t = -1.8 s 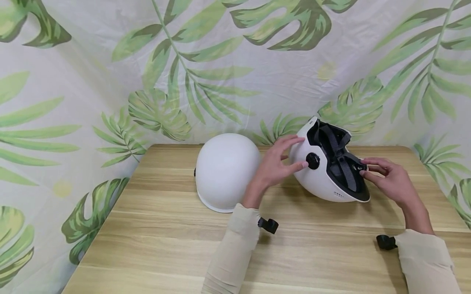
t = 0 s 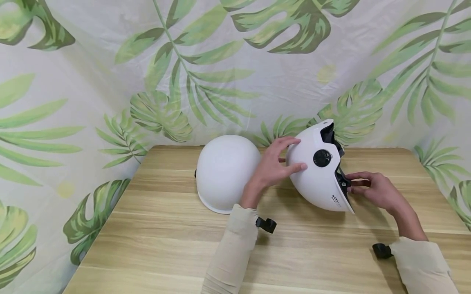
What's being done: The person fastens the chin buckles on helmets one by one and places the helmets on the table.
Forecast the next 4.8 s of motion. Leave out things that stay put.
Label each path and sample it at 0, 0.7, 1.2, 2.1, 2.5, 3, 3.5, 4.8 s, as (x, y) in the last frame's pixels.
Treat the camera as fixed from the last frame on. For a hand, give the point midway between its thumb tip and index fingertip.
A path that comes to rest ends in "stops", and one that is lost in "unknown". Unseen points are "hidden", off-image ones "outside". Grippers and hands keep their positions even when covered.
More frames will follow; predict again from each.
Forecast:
white helmet with black straps: (319, 167) (318, 167) (318, 167) (317, 168) (317, 167) (317, 167) (318, 165) (329, 163)
right hand: (335, 183) (333, 181) (333, 165) (324, 154) (320, 151) (322, 152) (324, 150) (354, 142)

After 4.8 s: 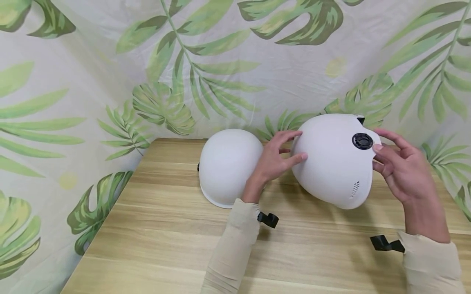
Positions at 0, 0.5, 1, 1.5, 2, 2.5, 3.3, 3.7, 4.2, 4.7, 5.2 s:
white helmet with black straps: (336, 160) (344, 161) (348, 163) (345, 162) (346, 162) (343, 163) (344, 166) (340, 168) (341, 169) (337, 168) (332, 175)
left hand: (294, 144) (298, 148) (301, 148) (301, 146) (302, 147) (301, 147) (301, 149) (301, 150) (302, 151) (302, 152) (305, 157)
right hand: (363, 140) (377, 143) (383, 145) (379, 149) (379, 152) (374, 154) (370, 153) (366, 154) (364, 153) (360, 153) (355, 160)

